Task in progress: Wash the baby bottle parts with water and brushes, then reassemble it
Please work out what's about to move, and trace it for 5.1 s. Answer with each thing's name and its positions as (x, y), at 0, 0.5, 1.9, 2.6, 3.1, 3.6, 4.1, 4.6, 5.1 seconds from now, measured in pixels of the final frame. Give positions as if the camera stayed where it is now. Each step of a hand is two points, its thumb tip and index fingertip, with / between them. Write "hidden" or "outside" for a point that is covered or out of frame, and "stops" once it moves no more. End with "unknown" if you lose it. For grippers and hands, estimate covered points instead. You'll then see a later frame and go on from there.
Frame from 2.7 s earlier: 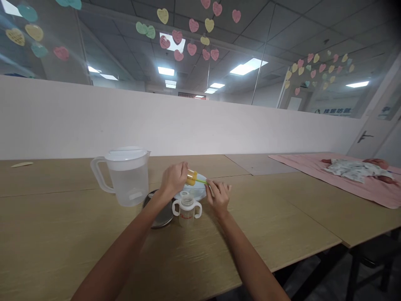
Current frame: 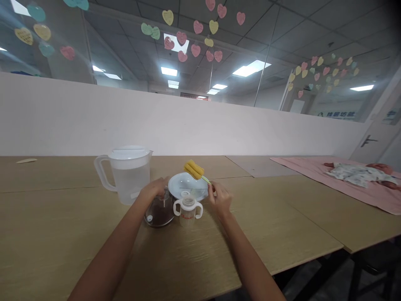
white screw collar ring: (185, 195) (185, 195) (185, 195) (185, 195) (185, 195) (185, 195) (185, 195) (182, 198) (185, 173)
clear silicone nipple: hidden hidden (190, 178) (188, 162) (175, 165) (162, 205) (163, 210) hidden hidden
left hand: (164, 196)/(172, 182) (187, 176)/(179, 184) (192, 180)/(195, 178) (189, 159)/(188, 159) (174, 163)/(173, 166) (162, 206)/(162, 201) (182, 189)/(183, 191) (185, 195)/(185, 196) (183, 173)/(184, 180)

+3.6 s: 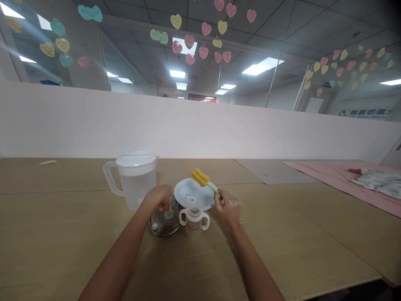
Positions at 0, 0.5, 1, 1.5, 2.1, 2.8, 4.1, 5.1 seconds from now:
yellow sponge brush with green handle: (211, 185) (207, 191) (193, 179) (196, 169) (210, 188) (203, 186) hidden hidden
baby bottle with white handles: (194, 221) (194, 221) (194, 221) (194, 221) (194, 221) (194, 221) (191, 182) (188, 173)
white screw collar ring: (190, 201) (190, 201) (188, 205) (192, 180) (174, 201) (170, 211) (161, 213) (161, 213)
left hand: (168, 213)/(168, 209) (188, 196)/(189, 197) (192, 202)/(192, 203) (190, 180)/(190, 187) (172, 203)/(172, 207) (179, 214)/(181, 209) (197, 179)/(193, 166) (195, 176)/(196, 158)
right hand: (217, 193)/(217, 193) (216, 194)/(215, 194) (219, 194)/(219, 194) (217, 195)/(217, 194) (215, 202)/(214, 199) (214, 201)/(211, 197) (243, 144)/(237, 152) (223, 150)/(221, 153)

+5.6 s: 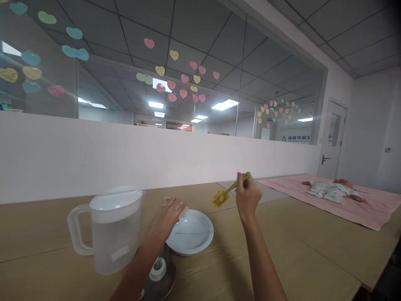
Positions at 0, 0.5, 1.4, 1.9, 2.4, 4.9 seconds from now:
yellow sponge brush with green handle: (231, 188) (221, 207) (218, 233) stops
baby bottle with white handles: (176, 212) (180, 210) (195, 275) stops
bottle straw with disc and weighted ball: hidden (140, 283) (140, 283) (140, 283) (146, 252) (177, 209)
thin wire straw brush: (192, 232) (192, 232) (192, 232) (192, 232) (198, 195) hidden
left hand: (175, 215)/(185, 206) (187, 214)/(178, 188) (181, 251)/(186, 231) unknown
right hand: (239, 176)/(237, 182) (225, 199)/(224, 202) (221, 228)/(220, 223) (200, 241)/(194, 240) (199, 201)/(195, 198) (197, 293)/(183, 271)

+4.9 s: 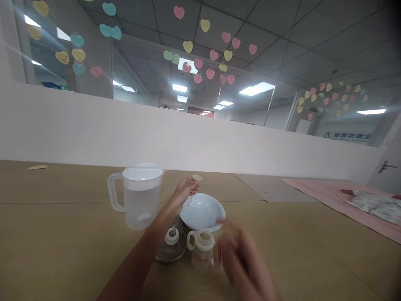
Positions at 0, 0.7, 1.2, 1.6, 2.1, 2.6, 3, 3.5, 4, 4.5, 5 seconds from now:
bottle straw with disc and weighted ball: (193, 190) (199, 183) (202, 186) (200, 186) (202, 187) (202, 190) (205, 191) (201, 187) (200, 186) (212, 187) (194, 187)
thin wire straw brush: hidden (242, 165) (225, 163) (230, 167) (226, 165) (224, 172) (224, 175) (211, 173) (219, 176) (227, 179) (280, 183)
left hand: (197, 184)/(197, 183) (202, 183)/(202, 183) (207, 186)/(207, 186) (205, 184)/(206, 185) (208, 185)/(207, 188) (208, 190)/(207, 193) (210, 193)/(211, 194) (205, 186)/(204, 191) (206, 187)/(204, 189) (215, 189)/(216, 191) (196, 187)/(198, 187)
right hand: (207, 264)/(195, 243) (219, 163)/(213, 168) (210, 174)/(204, 179) (209, 177)/(205, 183) (209, 176)/(206, 185) (208, 174)/(207, 177) (227, 166)/(219, 180) (207, 172)/(202, 185) (206, 175)/(202, 185) (241, 166)/(232, 172) (298, 181)/(289, 182)

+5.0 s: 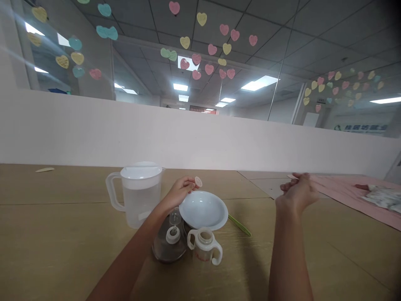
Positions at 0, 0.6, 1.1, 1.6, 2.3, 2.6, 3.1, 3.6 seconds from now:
white screw collar ring: (173, 235) (173, 235) (173, 235) (173, 235) (173, 235) (173, 235) (173, 235) (173, 225)
bottle straw with disc and weighted ball: (195, 184) (201, 209) (199, 192) (206, 212) (207, 208) (205, 215) (208, 215) (207, 231)
thin wire straw brush: (285, 177) (222, 193) (212, 198) (214, 211) (214, 211) (214, 211) (214, 211) hidden
left hand: (196, 184)/(198, 184) (199, 212)/(203, 214) (201, 185)/(199, 184) (214, 199)/(214, 198) (215, 207)/(214, 204) (202, 218)/(206, 210) (179, 230)/(172, 227) (171, 223)/(172, 223)
right hand: (306, 175)/(295, 176) (226, 181)/(226, 187) (223, 193)/(222, 192) (208, 191)/(207, 182) (209, 197)/(206, 191) (207, 201)/(204, 189) (210, 202)/(207, 188) (201, 224)/(200, 201)

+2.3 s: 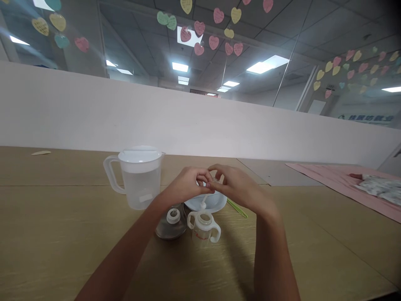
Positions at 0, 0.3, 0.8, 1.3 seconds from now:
white screw collar ring: (174, 216) (174, 216) (174, 216) (171, 208)
bottle straw with disc and weighted ball: (206, 192) (205, 199) (207, 199) (205, 214)
left hand: (215, 192)/(214, 188) (201, 202)/(205, 194) (177, 212)/(171, 209) (169, 206)/(171, 205)
right hand: (209, 182)/(206, 176) (206, 185)/(204, 174) (210, 187)/(207, 172) (200, 207)/(198, 185)

